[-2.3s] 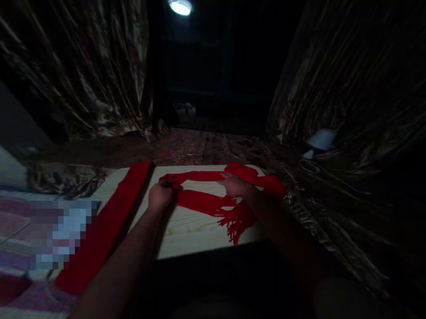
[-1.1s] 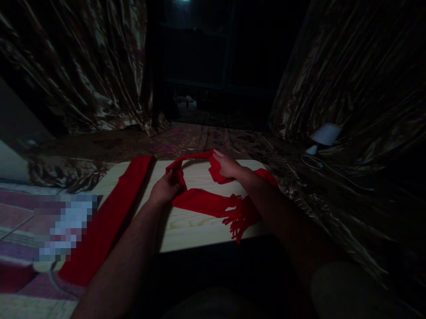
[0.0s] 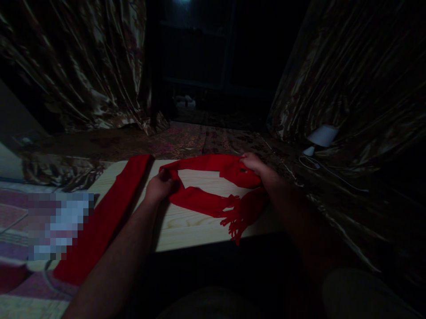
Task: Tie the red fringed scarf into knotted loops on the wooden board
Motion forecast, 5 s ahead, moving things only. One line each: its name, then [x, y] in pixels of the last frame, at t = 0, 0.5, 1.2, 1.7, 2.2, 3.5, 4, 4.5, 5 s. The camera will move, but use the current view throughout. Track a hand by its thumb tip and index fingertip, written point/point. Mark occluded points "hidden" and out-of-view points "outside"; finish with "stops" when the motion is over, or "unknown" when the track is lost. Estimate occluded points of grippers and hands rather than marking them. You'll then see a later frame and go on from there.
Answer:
red fringed scarf: [210, 203] [210, 203] [210, 202] [210, 201] [200, 200] [190, 202] [188, 201] [210, 193] [215, 195]
right hand: [240, 162]/[237, 162] [236, 169]/[231, 159] [227, 171]/[227, 167] [225, 162]/[227, 159] [202, 211]/[202, 197] [205, 224]/[213, 222] [193, 224]/[195, 215] [219, 189]/[222, 189] [232, 178]/[234, 175]

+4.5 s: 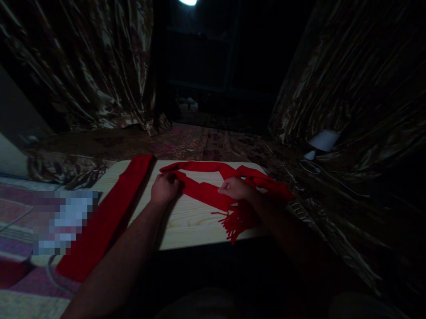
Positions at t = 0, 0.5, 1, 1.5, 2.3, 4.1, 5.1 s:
left hand: [178, 179]/[175, 174] [205, 204]/[208, 188] [203, 193]/[202, 181] [189, 181]/[189, 181] [192, 173]/[192, 164] unknown
right hand: [220, 190]/[223, 190] [233, 180]/[235, 177] [206, 188]/[209, 184] [208, 171]/[211, 167] [213, 168]/[208, 158] [213, 243]/[196, 210] unknown

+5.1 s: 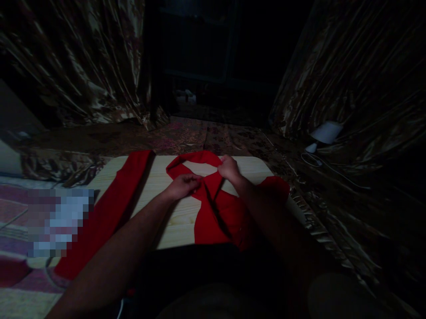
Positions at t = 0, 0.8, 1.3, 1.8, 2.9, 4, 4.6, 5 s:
red fringed scarf: [211, 196] [211, 195] [213, 196] [211, 190] [206, 185] [205, 193] stops
left hand: [201, 183]/[202, 181] [181, 163]/[177, 159] [177, 166]/[178, 164] [183, 165]/[182, 158] [209, 179]/[203, 173] [199, 184]/[199, 181] [195, 191]/[192, 189] [191, 193]/[188, 189]

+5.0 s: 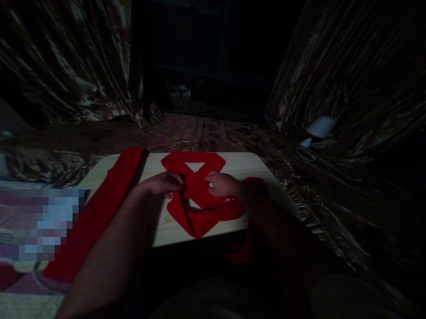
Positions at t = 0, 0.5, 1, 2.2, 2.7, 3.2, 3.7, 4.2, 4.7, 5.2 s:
left hand: [185, 190]/[183, 186] [181, 203]/[176, 204] [195, 188]/[197, 184] [187, 191]/[197, 187] [186, 191]/[197, 186] [187, 191]/[197, 187] [183, 193]/[195, 176] [177, 207]/[177, 203] [181, 194]/[183, 182] [197, 195]/[200, 182]
right hand: [208, 189]/[205, 183] [208, 190]/[205, 184] [208, 189]/[205, 184] [186, 252]/[170, 238] [245, 199]/[240, 199] [199, 194]/[198, 194] [199, 192]/[193, 189] [200, 187]/[197, 187] [204, 193]/[199, 189] [206, 184]/[200, 181]

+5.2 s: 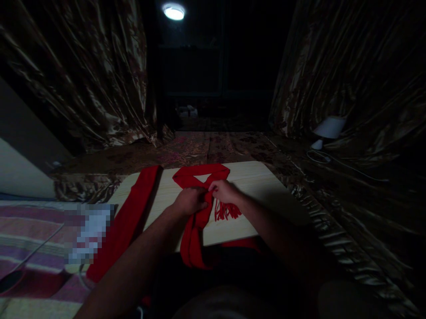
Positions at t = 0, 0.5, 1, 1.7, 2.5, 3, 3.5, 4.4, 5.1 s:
red fringed scarf: [208, 198] [209, 188] [205, 190] [210, 181] [216, 194] [219, 194] stops
left hand: [206, 204]/[209, 192] [204, 183]/[202, 186] [200, 182]/[197, 184] [203, 184]/[202, 182] [206, 202]/[208, 195] [208, 200]/[212, 192] [208, 200]/[212, 194] [212, 206]/[213, 192] [217, 204]/[218, 190]
right hand: [214, 194]/[209, 192] [217, 186]/[218, 185] [199, 202]/[199, 200] [222, 181]/[220, 178] [228, 190]/[220, 185] [238, 182]/[235, 179] [256, 176]/[252, 173] [284, 186]/[283, 184] [220, 186]/[220, 196]

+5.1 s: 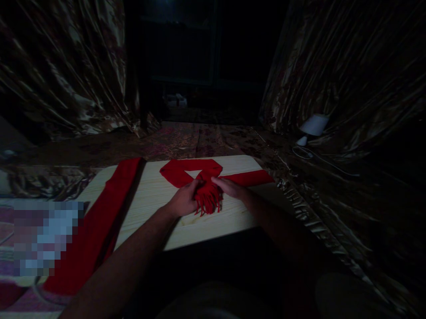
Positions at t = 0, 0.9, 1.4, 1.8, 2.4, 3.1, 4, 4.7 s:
left hand: [205, 200]/[206, 185] [192, 207]/[206, 182] [189, 201]/[203, 181] [196, 189]/[199, 182] [198, 192]/[200, 181] [200, 189]/[195, 177] [193, 178]/[183, 169] [192, 180]/[177, 169]
right hand: [209, 181]/[208, 191] [212, 187]/[215, 190] [206, 199]/[207, 193] [209, 189]/[209, 188] [214, 173]/[213, 168] [217, 166]/[218, 159] [208, 175]/[212, 164] [209, 173]/[218, 163]

